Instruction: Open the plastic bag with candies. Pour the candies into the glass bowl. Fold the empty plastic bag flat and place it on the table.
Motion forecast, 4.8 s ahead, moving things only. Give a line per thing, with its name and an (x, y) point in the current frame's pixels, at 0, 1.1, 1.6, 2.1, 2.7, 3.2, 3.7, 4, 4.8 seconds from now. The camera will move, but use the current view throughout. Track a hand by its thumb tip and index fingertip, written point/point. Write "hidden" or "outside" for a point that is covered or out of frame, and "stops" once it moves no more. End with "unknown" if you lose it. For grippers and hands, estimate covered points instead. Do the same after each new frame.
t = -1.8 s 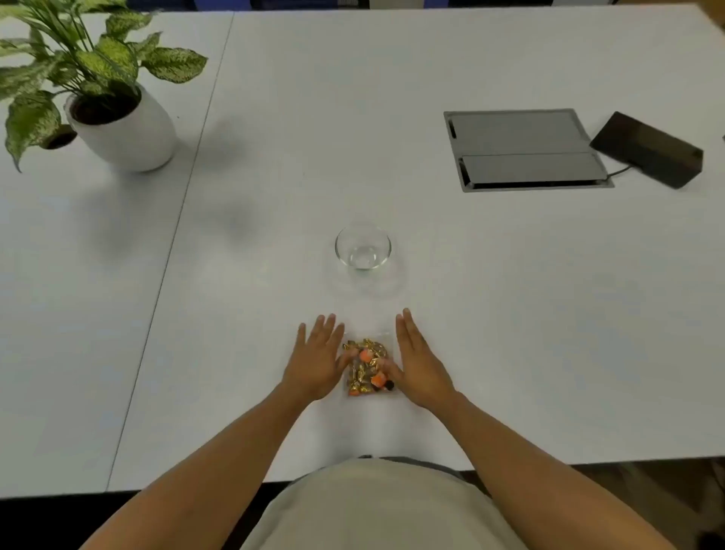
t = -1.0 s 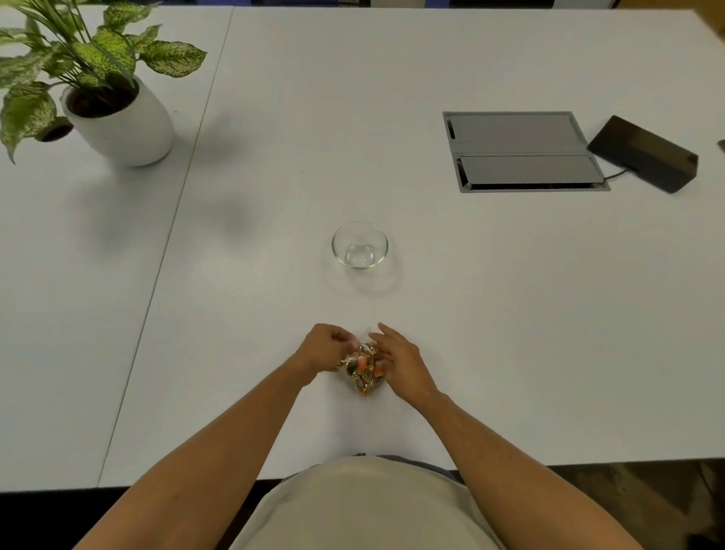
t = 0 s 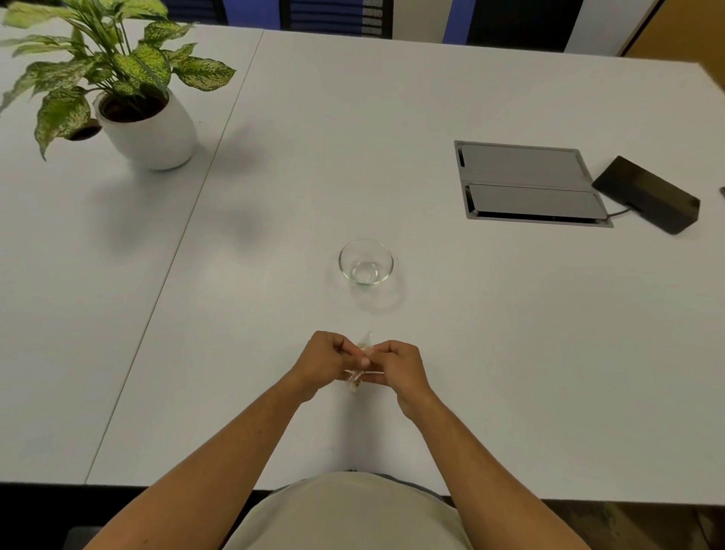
clear plastic bag: (360, 365) (367, 333) (398, 321) (391, 288) (392, 256) (385, 242) (383, 240) (390, 249) (385, 287)
gold and orange wrapped candies: (356, 378) (367, 335) (398, 327) (399, 303) (395, 267) (367, 265) stops
left hand: (368, 365)/(360, 363) (350, 312)/(353, 315) (381, 301)/(385, 301) (360, 270)/(361, 268) (346, 268)/(343, 251) (346, 268)/(343, 252) (347, 264)/(339, 254) (351, 243)/(359, 255) (362, 274)/(360, 272)
right hand: (370, 359)/(367, 360) (389, 354)/(388, 355) (397, 329)/(380, 321) (416, 286)/(406, 284) (396, 245)/(402, 242) (379, 241)/(391, 224) (396, 240)/(398, 222) (407, 252)/(410, 245) (419, 276)/(411, 280)

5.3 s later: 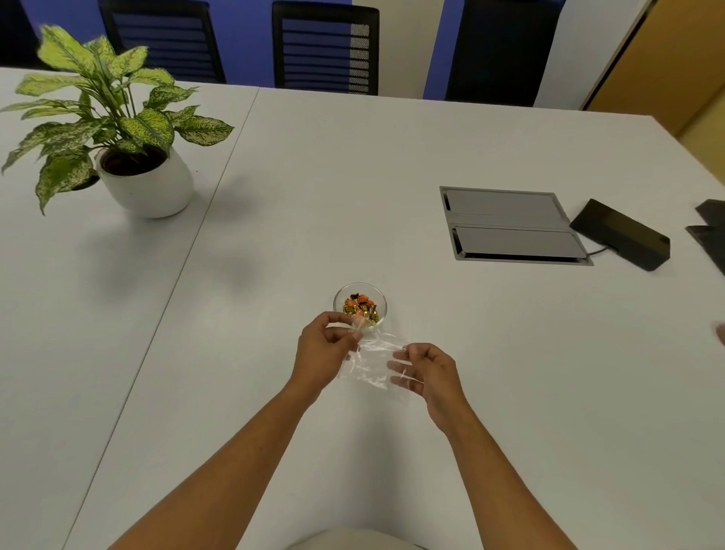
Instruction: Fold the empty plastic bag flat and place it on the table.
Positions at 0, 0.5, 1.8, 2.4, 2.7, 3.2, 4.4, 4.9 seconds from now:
clear plastic bag: (373, 358) (378, 385) (377, 403) (382, 393) (382, 394) (382, 387) (376, 389) (373, 387)
left hand: (360, 333)/(353, 323) (383, 353)/(376, 340) (380, 364)/(382, 369) (370, 359)/(371, 364) (371, 358)/(371, 365) (372, 353)/(371, 357) (357, 345)/(362, 353) (354, 343)/(357, 351)
right hand: (409, 349)/(402, 349) (390, 348)/(387, 351) (387, 363)/(383, 367) (402, 356)/(396, 359) (398, 361)/(394, 359) (403, 356)/(399, 356) (397, 355)/(392, 354) (394, 355)/(388, 353)

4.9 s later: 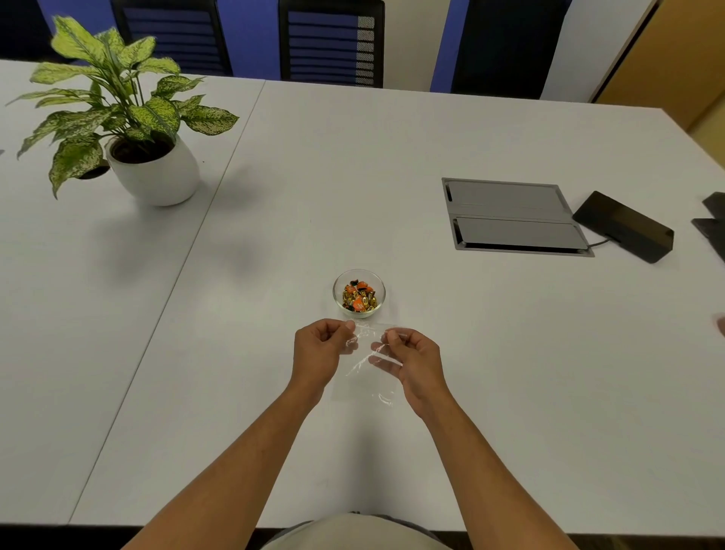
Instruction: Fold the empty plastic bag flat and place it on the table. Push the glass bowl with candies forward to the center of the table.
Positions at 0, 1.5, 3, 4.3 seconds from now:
clear plastic bag: (367, 364) (358, 392) (356, 375) hidden
gold and orange wrapped candies: (359, 297) (359, 297) (358, 272) (356, 171)
small glass bowl: (359, 294) (359, 294) (358, 267) (356, 168)
left hand: (350, 322)/(353, 330) (348, 364)/(351, 366) (339, 289)/(340, 282) (338, 184)/(348, 175)
right hand: (389, 334)/(382, 333) (375, 367)/(368, 367) (378, 285)/(369, 277) (373, 182)/(367, 180)

